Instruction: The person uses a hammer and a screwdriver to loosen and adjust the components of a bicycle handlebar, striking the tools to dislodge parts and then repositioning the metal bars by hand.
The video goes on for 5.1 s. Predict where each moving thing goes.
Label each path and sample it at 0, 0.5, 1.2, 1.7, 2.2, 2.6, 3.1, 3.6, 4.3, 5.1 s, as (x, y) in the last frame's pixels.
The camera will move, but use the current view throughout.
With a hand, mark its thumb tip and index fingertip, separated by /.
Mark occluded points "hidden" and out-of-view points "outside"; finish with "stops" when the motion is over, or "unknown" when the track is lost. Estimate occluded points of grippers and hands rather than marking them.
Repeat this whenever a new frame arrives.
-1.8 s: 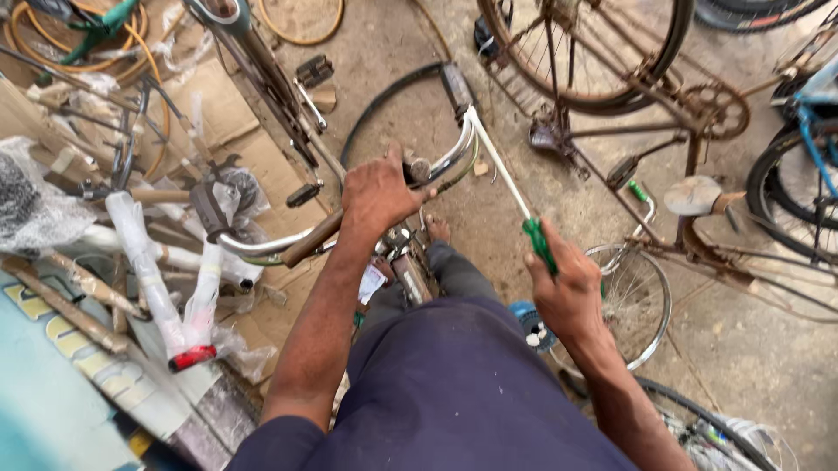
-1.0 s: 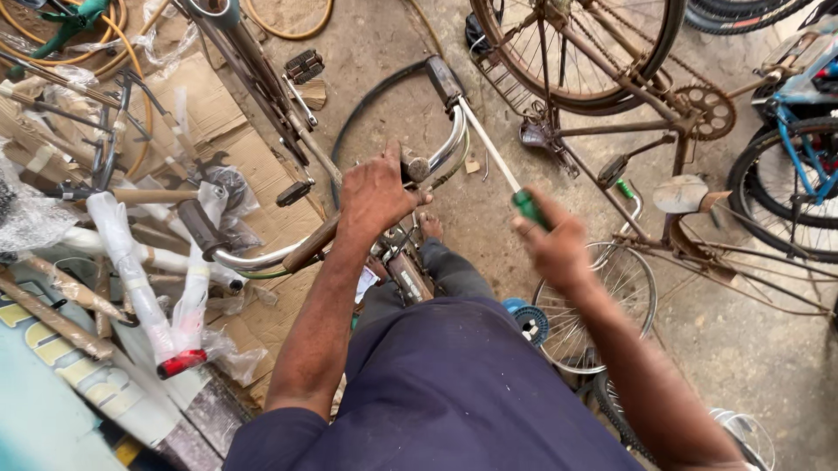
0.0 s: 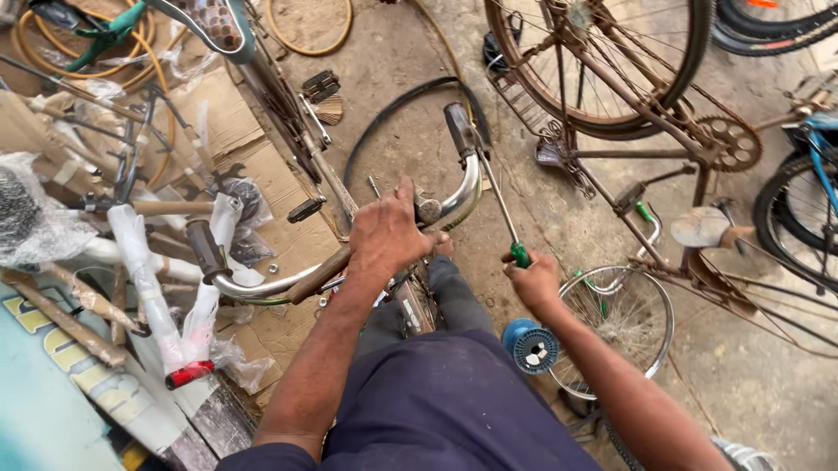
green-handled screwdriver: (505, 216) (462, 182) (491, 218) (507, 240) (490, 171) (526, 219) (528, 232) (507, 244) (501, 222) (526, 243)
wooden-handled hammer: (356, 254) (342, 225) (318, 213) (273, 213) (418, 185) (494, 244) (501, 260) (482, 272) (483, 253) (505, 277)
chrome bicycle handlebar: (367, 255) (352, 264) (335, 256) (332, 234) (332, 234) (344, 233) (336, 259) (342, 270) (337, 256) (346, 248)
left hand: (450, 241)/(400, 176) (457, 229)/(398, 209) (431, 227)/(367, 216) (382, 200)/(335, 207) (394, 132)/(423, 123) (428, 73)/(437, 83) (436, 95)/(434, 108) (433, 94)/(432, 107) (439, 102)/(430, 120) (454, 80)/(446, 91)
right hand: (505, 267)/(505, 262) (463, 186)/(462, 187) (518, 273)/(522, 277) (463, 297)/(457, 275) (424, 251)/(418, 205) (473, 279)/(476, 233) (487, 289)/(491, 253) (466, 298)/(467, 278) (472, 285)/(474, 276) (491, 303)/(499, 298)

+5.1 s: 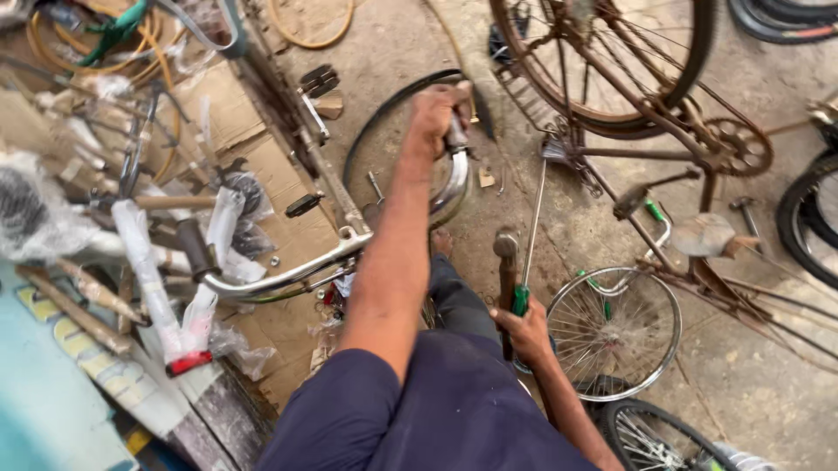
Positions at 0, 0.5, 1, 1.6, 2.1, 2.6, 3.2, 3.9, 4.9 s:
green-handled screwdriver: (530, 253) (523, 227) (498, 244) (568, 232) (553, 224) (560, 236) (544, 286) (433, 370) (210, 399)
wooden-handled hammer: (507, 285) (503, 249) (552, 350) (635, 289) (657, 307) (658, 324) (633, 317) (597, 328) (332, 342)
chrome bicycle handlebar: (351, 246) (337, 193) stops
left hand: (467, 85)/(458, 96) (531, 305)/(546, 289) (529, 286)/(548, 275) (617, 277)/(623, 271) (598, 275)/(594, 266) (580, 301)/(589, 285) (574, 357)/(581, 343) (464, 381)/(448, 373) (288, 409)/(269, 409)
right hand: (492, 310)/(499, 306) (517, 303)/(520, 295) (539, 331)/(534, 319) (603, 298)/(654, 274) (633, 314)/(680, 294) (636, 337)/(669, 313) (616, 330)/(652, 306) (581, 330)/(612, 297) (338, 368)/(332, 331)

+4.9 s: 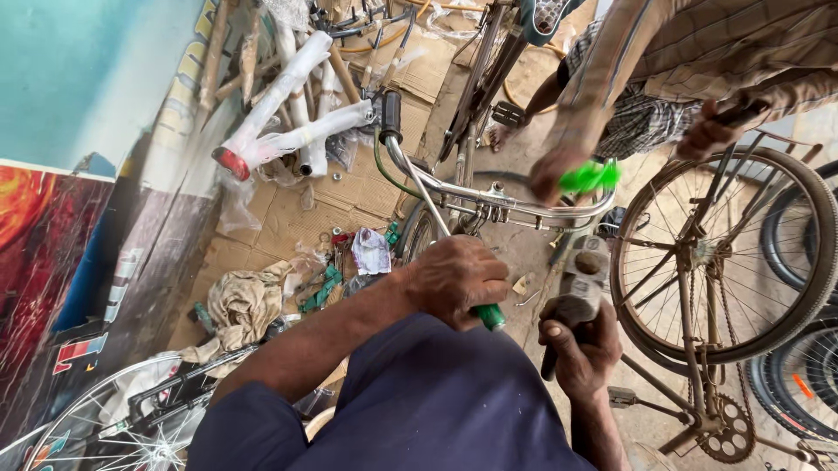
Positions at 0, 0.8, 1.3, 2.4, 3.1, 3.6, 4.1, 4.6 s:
green-handled screwdriver: (449, 245) (441, 235) (440, 229) (414, 218) (388, 205) (387, 191) (374, 188) (372, 205)
wooden-handled hammer: (571, 304) (580, 305) (574, 302) (512, 282) (530, 383) (461, 288) (445, 266) (417, 287)
left hand: (493, 308)/(489, 294) (499, 291)/(496, 279) (501, 284)/(480, 274) (470, 248)/(456, 246) (438, 232)/(430, 233) (418, 224)/(414, 221) (404, 212)/(401, 204) (386, 206)/(386, 199)
right hand: (553, 321)/(574, 297) (561, 323)/(579, 294) (556, 322)/(585, 279) (517, 300)/(499, 306) (470, 335)/(461, 318) (469, 295)/(418, 280) (427, 305)/(392, 272) (422, 305)/(370, 305)

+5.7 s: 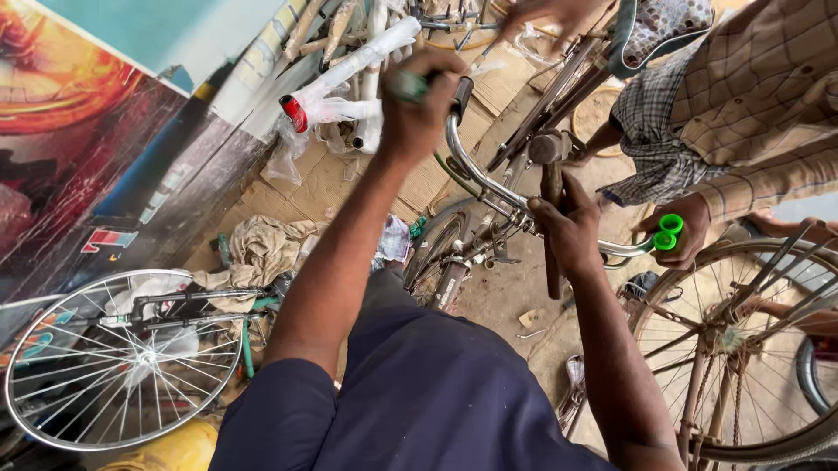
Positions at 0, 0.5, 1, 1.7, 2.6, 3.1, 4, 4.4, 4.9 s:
green-handled screwdriver: (412, 86) hidden hidden (421, 185) (458, 196) (457, 188) (453, 188) (450, 165) (453, 183)
wooden-handled hammer: (551, 209) (570, 204) (562, 206) (555, 193) (531, 266) (509, 256) (488, 311) (496, 320) (476, 322)
chrome bicycle handlebar: (526, 207) (535, 221) (529, 222) (530, 210) (553, 198) stops
right hand: (534, 203)/(552, 173) (555, 191)/(563, 177) (547, 195)/(564, 176) (539, 190)/(563, 164) (517, 287)/(510, 272) (501, 288)/(502, 261) (509, 287)/(478, 261) (500, 307)/(477, 282) (471, 295)/(433, 278)

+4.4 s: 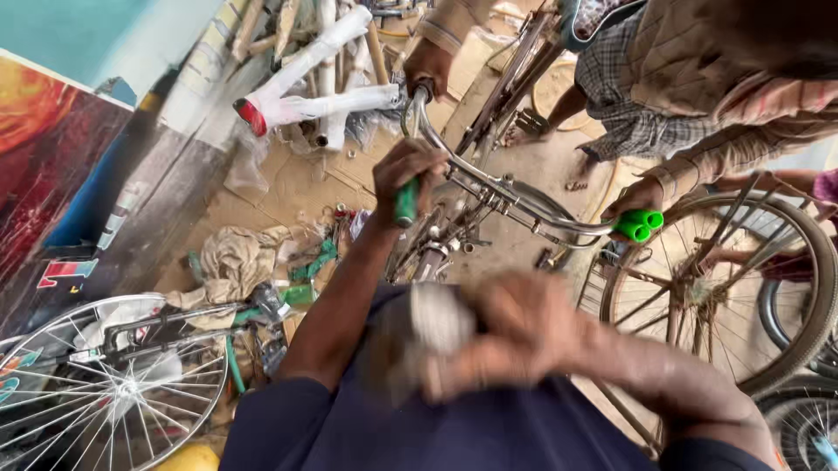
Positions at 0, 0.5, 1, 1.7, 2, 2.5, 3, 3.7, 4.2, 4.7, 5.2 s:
green-handled screwdriver: (410, 181) (415, 198) (428, 175) (424, 198) (422, 186) (424, 201) (415, 201) (431, 190) (424, 184) (470, 87) (391, 180)
wooden-handled hammer: (469, 338) (442, 352) (455, 250) (463, 372) (476, 252) (450, 312) (474, 380) (473, 258) (481, 257) (579, 271) (551, 268)
chrome bicycle handlebar: (504, 191) (504, 191) (504, 191) (504, 191) (504, 191) (504, 191) (504, 191) (504, 191) (504, 191) (523, 237) (503, 229)
left hand: (441, 190)/(438, 178) (443, 184)/(446, 170) (454, 192)/(453, 183) (451, 182)/(450, 178) (455, 190)/(450, 181) (457, 197)/(457, 189) (445, 183)/(443, 179) (465, 188)/(466, 176) (461, 167)/(458, 162) (513, 78)/(513, 76) (404, 189)/(401, 167)
right hand: (472, 323)/(446, 301) (437, 321)/(393, 312) (463, 269)/(411, 251) (458, 319)/(435, 287) (484, 282)/(437, 254) (473, 307)/(421, 306) (481, 319)/(429, 315) (479, 289)/(459, 262) (479, 270)/(469, 243) (554, 268)/(614, 221) (529, 265)/(577, 214)

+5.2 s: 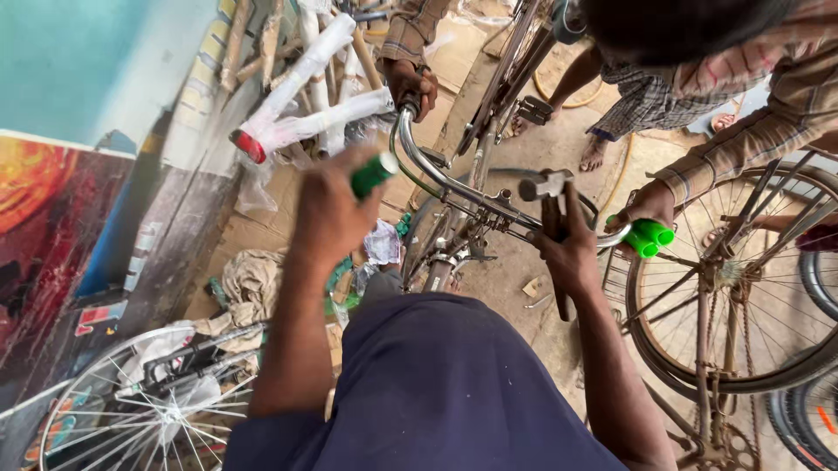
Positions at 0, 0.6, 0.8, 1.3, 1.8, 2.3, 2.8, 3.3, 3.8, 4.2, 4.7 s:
green-handled screwdriver: (371, 175) (362, 228) (371, 241) (466, 282) (551, 303) (562, 311) (560, 294) stops
wooden-handled hammer: (555, 239) (579, 221) (595, 222) (563, 275) (601, 374) (530, 427) (536, 428) (534, 419) (512, 426) (521, 422) (519, 435)
chrome bicycle handlebar: (498, 207) (519, 195) (530, 197) (535, 189) (535, 189) (535, 189) (514, 171) (525, 174) (540, 180) (542, 179) (544, 170)
left hand: (388, 181)/(382, 160) (371, 232)/(367, 224) (379, 246)/(376, 238) (484, 295)/(484, 280) (574, 315)/(564, 304) (575, 326)/(575, 305) (578, 183)/(547, 178) (597, 210)/(552, 193) (610, 222)/(570, 195) (610, 223)/(571, 199) (615, 208)/(580, 190)
right hand: (533, 239)/(577, 181) (560, 218)/(606, 165) (573, 215)/(621, 162) (544, 277)/(589, 232) (596, 361)/(599, 345) (528, 412)/(525, 413) (521, 426)/(527, 430) (522, 411)/(526, 412) (497, 418)/(500, 428) (516, 405)/(514, 421) (518, 413)/(509, 435)

